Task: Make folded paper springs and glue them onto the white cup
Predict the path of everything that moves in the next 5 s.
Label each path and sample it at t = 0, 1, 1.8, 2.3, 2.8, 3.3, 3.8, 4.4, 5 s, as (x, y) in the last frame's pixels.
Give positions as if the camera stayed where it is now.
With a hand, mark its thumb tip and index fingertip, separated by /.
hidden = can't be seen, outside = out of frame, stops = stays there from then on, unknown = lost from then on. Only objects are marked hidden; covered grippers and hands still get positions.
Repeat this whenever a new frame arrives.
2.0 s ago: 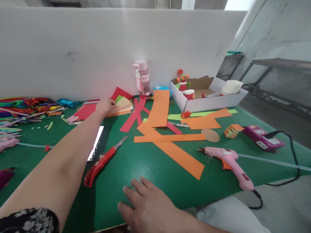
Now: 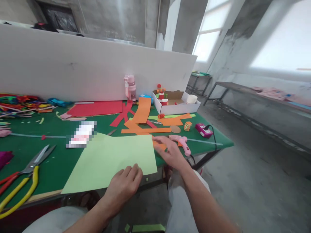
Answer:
light green paper sheet: (114, 161) (119, 162) (129, 158) (128, 166) (127, 170) stops
red utility knife: (111, 133) (111, 133) (111, 133) (96, 138) (96, 138) (96, 138) (96, 138) (109, 124) (114, 121)
narrow orange paper strip: (146, 131) (146, 131) (146, 131) (146, 131) (146, 131) (148, 126) (150, 122) (145, 121) (142, 123)
orange paper strip: (142, 131) (142, 131) (142, 131) (142, 131) (145, 134) (135, 126) (138, 126) (129, 130) (129, 123)
left hand: (133, 172)/(139, 170) (105, 183)/(117, 162) (73, 152)/(81, 149) (90, 144)/(91, 144) (100, 188)/(107, 175) (102, 188)/(109, 174) (98, 165)/(104, 160) (106, 134)/(106, 129) (106, 126)/(108, 124)
right hand: (153, 148)/(149, 141) (146, 178)/(138, 166) (163, 165)/(155, 168) (162, 172)/(151, 174) (156, 138)/(152, 139) (133, 137)/(135, 130) (135, 137)/(138, 131) (132, 138)/(130, 136) (144, 135)/(140, 126)

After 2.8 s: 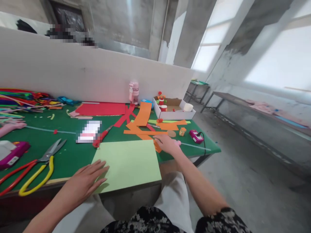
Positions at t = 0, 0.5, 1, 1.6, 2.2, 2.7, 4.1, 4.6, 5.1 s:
light green paper sheet: (127, 165) (128, 163) (127, 163) (127, 163) (127, 163) (123, 166) (122, 154) stops
red utility knife: (102, 136) (102, 136) (102, 136) (113, 124) (118, 122) (116, 124) stops
narrow orange paper strip: (145, 133) (147, 129) (149, 126) (145, 124) stops
orange paper strip: (144, 136) (136, 128) (138, 128) (130, 131) (131, 125) stops
left hand: (104, 179)/(109, 169) (105, 178)/(111, 168) (103, 159)/(107, 155) (110, 133)/(110, 129) (112, 126)/(113, 124) (73, 198)/(92, 175) (90, 161)/(86, 171) (90, 159)/(86, 170) (91, 160)/(88, 168)
right hand: (154, 140)/(150, 141) (134, 138)/(135, 132) (136, 137)/(138, 132) (133, 138)/(131, 136) (144, 137)/(141, 128) (163, 176)/(150, 158) (151, 151)/(152, 154) stops

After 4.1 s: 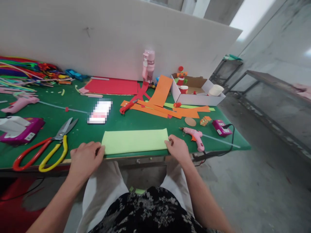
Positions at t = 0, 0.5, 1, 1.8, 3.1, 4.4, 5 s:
left hand: (102, 146)/(100, 155) (102, 144)/(100, 153) (104, 145)/(101, 152) (102, 150)/(120, 144) (101, 154)/(121, 145) (104, 153)/(121, 145) (140, 153)/(145, 142)
right hand: (167, 141)/(168, 145) (167, 141)/(167, 143) (167, 141)/(167, 142) (132, 163)/(124, 151) (169, 146)/(167, 141) (133, 172)/(138, 149) (154, 164)/(154, 147)

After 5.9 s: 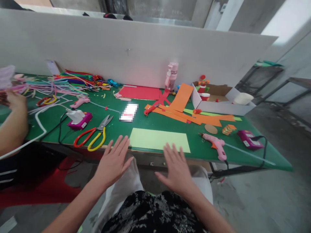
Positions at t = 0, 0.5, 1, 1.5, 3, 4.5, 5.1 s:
light green paper sheet: (159, 140) (157, 140) (158, 140) (163, 141) (164, 143) (166, 139) (166, 139)
red utility knife: (153, 107) (153, 107) (153, 107) (153, 107) (153, 107) (153, 107) (133, 114)
red and yellow scissors: (97, 132) (97, 132) (97, 132) (97, 132) hidden (100, 125) (100, 125)
left hand: (132, 155)/(131, 139) (133, 160)/(136, 142) (138, 161)/(137, 143) (147, 150)/(148, 137) unknown
right hand: (156, 170)/(161, 146) (143, 169)/(148, 148) (180, 166)/(184, 150) (155, 149)/(151, 138) (154, 146)/(148, 138) (155, 140)/(153, 131) (157, 142)/(152, 132)

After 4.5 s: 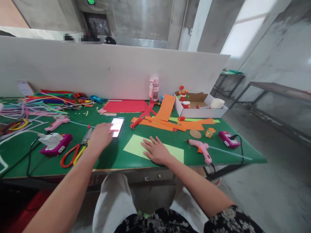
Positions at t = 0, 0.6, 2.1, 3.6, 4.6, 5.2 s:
red utility knife: (138, 120) (117, 130) (102, 161) (108, 158) (116, 160) (122, 161)
left hand: (114, 129)/(112, 127) (110, 134)/(115, 125) (90, 164)/(101, 157) (97, 160)/(111, 153) (104, 164)/(118, 155) (109, 166)/(123, 157)

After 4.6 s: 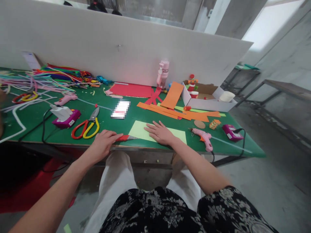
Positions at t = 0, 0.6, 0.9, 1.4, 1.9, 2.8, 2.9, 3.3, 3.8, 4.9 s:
light green paper sheet: (157, 134) (157, 133) (153, 132) (153, 132) (153, 132) (153, 133) (154, 133) (150, 129) stops
red utility knife: (122, 138) (128, 139) (127, 136) (129, 136) (131, 138) (138, 140) (141, 140) (137, 137) (139, 139) (148, 142)
left hand: (112, 141)/(124, 134) (116, 142)/(129, 136) (115, 140)/(127, 133) (118, 139)/(128, 134) (121, 140)/(132, 135) (128, 142)/(140, 137) (130, 142)/(141, 138) (128, 138)/(137, 135) (131, 139)/(141, 136) (137, 142)/(147, 139)
right hand: (149, 134)/(143, 127) (150, 134)/(143, 128) (146, 131)/(142, 125) (162, 138)/(156, 132) unknown

